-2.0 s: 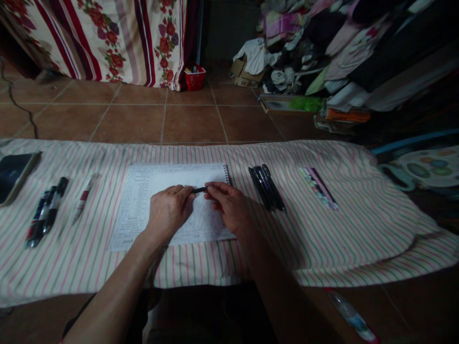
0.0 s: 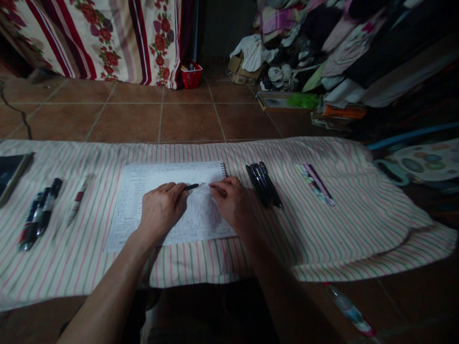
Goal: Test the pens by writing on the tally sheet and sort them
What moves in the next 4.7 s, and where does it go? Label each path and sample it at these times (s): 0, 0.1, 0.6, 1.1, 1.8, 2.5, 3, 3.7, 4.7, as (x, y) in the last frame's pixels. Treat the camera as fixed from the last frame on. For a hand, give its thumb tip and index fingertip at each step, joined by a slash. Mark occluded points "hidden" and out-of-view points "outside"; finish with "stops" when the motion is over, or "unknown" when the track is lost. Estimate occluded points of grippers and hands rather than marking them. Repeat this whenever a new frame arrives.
pink and black pen: (187, 188) (187, 188) (188, 188) (188, 190) (189, 190) (190, 192) (189, 191) (195, 185) (204, 193)
left hand: (185, 192)/(185, 189) (186, 192)/(186, 189) (187, 193)/(187, 190) (187, 194)/(187, 191) (190, 194)/(188, 192) (190, 196)/(189, 193) (191, 195)/(188, 189) (194, 191)/(193, 187) (203, 197)/(205, 200)

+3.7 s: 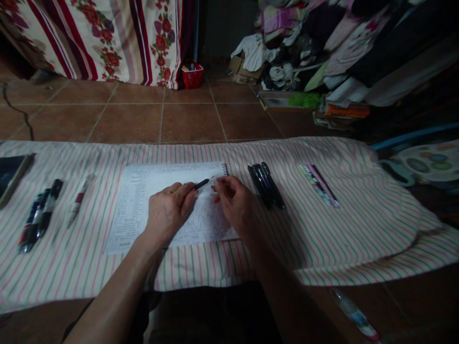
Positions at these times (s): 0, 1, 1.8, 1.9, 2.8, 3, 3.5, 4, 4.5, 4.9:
pink and black pen: (196, 186) (205, 195) (203, 195) (203, 194) (204, 195) (204, 195) (204, 195) (204, 192) (200, 197) (203, 196)
left hand: (195, 192)/(194, 188) (204, 198)/(206, 202) (202, 198)/(204, 200) (202, 198)/(204, 200) (202, 198)/(205, 200) (203, 198)/(206, 201) (202, 197)/(205, 199) (200, 196)/(201, 196) (197, 200)/(199, 201) (199, 200)/(200, 200)
right hand: (214, 183)/(213, 184) (210, 184)/(213, 196) (208, 185)/(210, 193) (209, 185)/(208, 190) (208, 185)/(212, 190) (209, 186)/(211, 192) (209, 185)/(212, 190) (208, 185)/(211, 189) stops

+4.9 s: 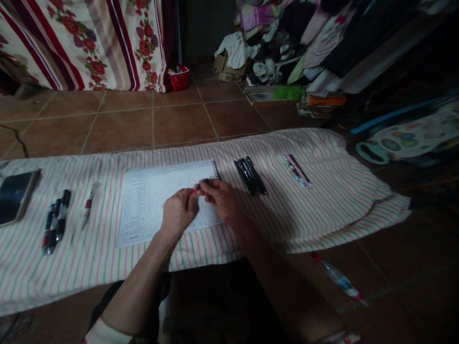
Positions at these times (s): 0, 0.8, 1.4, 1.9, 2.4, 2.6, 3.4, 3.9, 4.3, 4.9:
pink and black pen: (196, 190) (194, 192) (186, 198) (174, 214) (185, 193) (183, 190) (178, 193) (176, 193) stops
black pen cap: (205, 181) (204, 184) (196, 195) (187, 208) (196, 183) (196, 180) (199, 179) (199, 177) (203, 177) (209, 176)
small black pen tip: hidden hidden hidden hidden hidden hidden (192, 184) (193, 183) (195, 183) (200, 180)
left hand: (194, 194)/(195, 195) (192, 194)/(193, 194) (186, 199)/(186, 198) (175, 215)/(179, 211) (184, 196)/(190, 191) (183, 191)/(189, 187) (185, 192)/(188, 190) (182, 193)/(184, 189) (181, 192)/(182, 190) (178, 192)/(179, 190)
right hand: (199, 182)/(200, 184) (198, 185)/(201, 191) (191, 188)/(197, 193) (175, 214)/(189, 211) (190, 186)/(193, 185) (190, 185)/(194, 181) (193, 183)/(195, 179) (195, 182)/(197, 179) (199, 183)/(201, 179) (203, 180)/(206, 176)

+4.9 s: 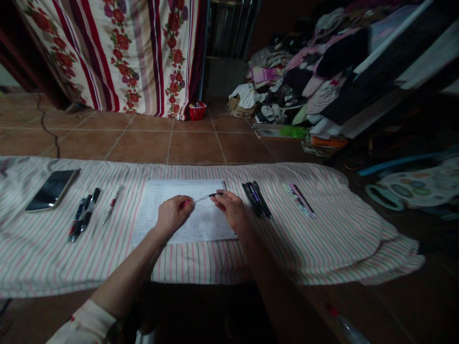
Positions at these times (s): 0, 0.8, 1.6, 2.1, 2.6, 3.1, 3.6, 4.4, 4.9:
black pen cap: (220, 192) (218, 200) (217, 201) (217, 203) (217, 201) hidden hidden (216, 202) (215, 202)
thin white ink refill: (201, 199) (200, 197) (203, 199) (203, 199) (203, 201) (203, 204) (204, 204) (209, 201) (213, 187)
left hand: (191, 203)/(191, 202) (190, 202)/(190, 201) (193, 202)/(193, 202) (193, 203)/(193, 203) (194, 204)/(194, 204) (197, 207)/(198, 207) (196, 207)/(196, 206) (187, 209)/(186, 206) (185, 211)/(186, 206)
right hand: (215, 195)/(218, 192) (220, 202)/(219, 197) (222, 203)/(218, 199) (221, 201)/(217, 196) (215, 202)/(210, 195) (209, 203)/(204, 201) (211, 202)/(206, 202) (221, 197)/(216, 197) (220, 189)/(216, 187)

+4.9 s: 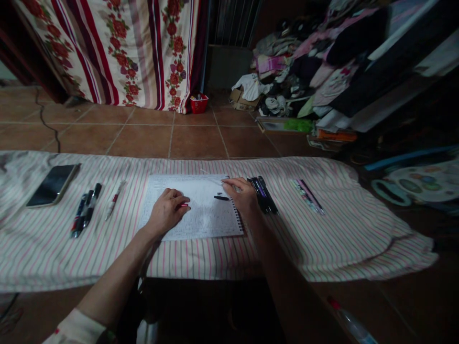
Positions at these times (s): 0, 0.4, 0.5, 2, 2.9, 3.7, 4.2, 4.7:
thin white ink refill: (217, 183) (221, 160) (220, 163) (240, 173) (241, 175) (246, 175) (251, 175) (250, 178)
right hand: (225, 185)/(221, 183) (213, 175)/(213, 173) (209, 175)/(209, 174) (227, 176)/(227, 181) (229, 179)/(227, 182) (233, 177)/(230, 180) (233, 179)/(232, 180) (234, 184)/(232, 184)

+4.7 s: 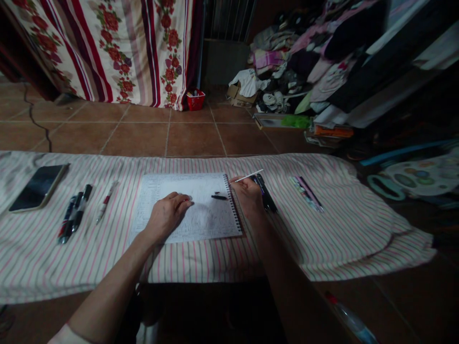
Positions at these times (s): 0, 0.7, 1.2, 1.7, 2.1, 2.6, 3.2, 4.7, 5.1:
pink and black pen: (188, 203) (191, 202) (190, 202) (191, 202) (191, 201) (191, 199) (192, 196) (197, 197) (199, 197)
thin white ink refill: (248, 176) (251, 177) (240, 176) (235, 177) (236, 175) (224, 181) (221, 186) (213, 192) (211, 193)
left hand: (190, 202)/(190, 201) (190, 205)/(195, 200) (189, 202)/(194, 197) (190, 204)/(194, 202) (190, 202)/(194, 201) (191, 200)/(194, 199) (189, 196)/(195, 196) (196, 199)/(201, 197) (198, 198)/(202, 197)
right hand: (231, 183)/(229, 183) (235, 184)/(232, 183) (231, 185)/(239, 177) (234, 181)/(231, 175) (242, 176)/(237, 175) (238, 176)/(231, 178) (235, 177)/(227, 183) (225, 182)/(218, 187) (218, 184)/(211, 191)

